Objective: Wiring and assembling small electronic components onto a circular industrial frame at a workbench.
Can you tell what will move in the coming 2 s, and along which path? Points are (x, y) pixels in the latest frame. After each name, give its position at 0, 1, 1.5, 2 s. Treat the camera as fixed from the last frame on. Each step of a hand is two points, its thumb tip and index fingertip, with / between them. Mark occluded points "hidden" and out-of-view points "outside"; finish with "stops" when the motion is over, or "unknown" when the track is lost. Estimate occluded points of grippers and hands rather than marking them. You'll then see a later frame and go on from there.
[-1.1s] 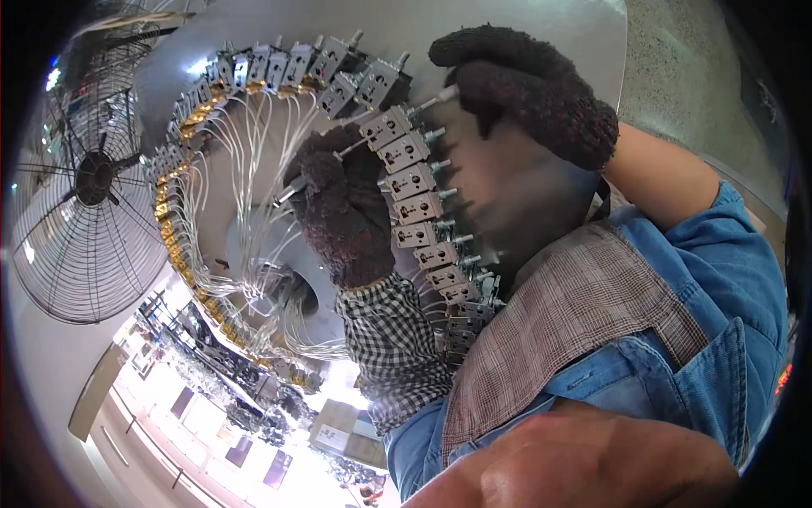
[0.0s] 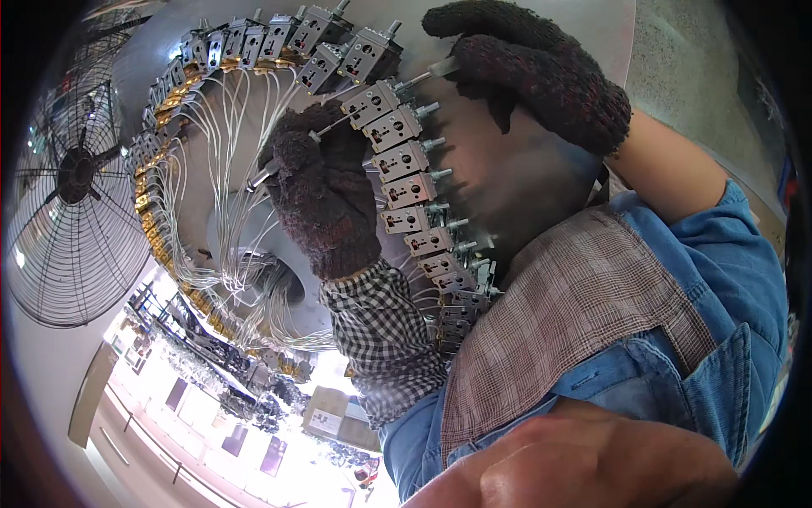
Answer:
slim metal screwdriver: (296, 151) (299, 149) (296, 155) (310, 170)
small screwdriver with pale handle: (441, 67) (443, 65) (446, 66) (464, 96)
left hand: (289, 143)/(307, 118) (292, 141)/(312, 116) (287, 152)/(300, 123) (303, 171)/(310, 138)
right hand: (465, 27)/(441, 30) (458, 18)/(442, 34) (473, 42)/(446, 27) (495, 77)/(467, 51)

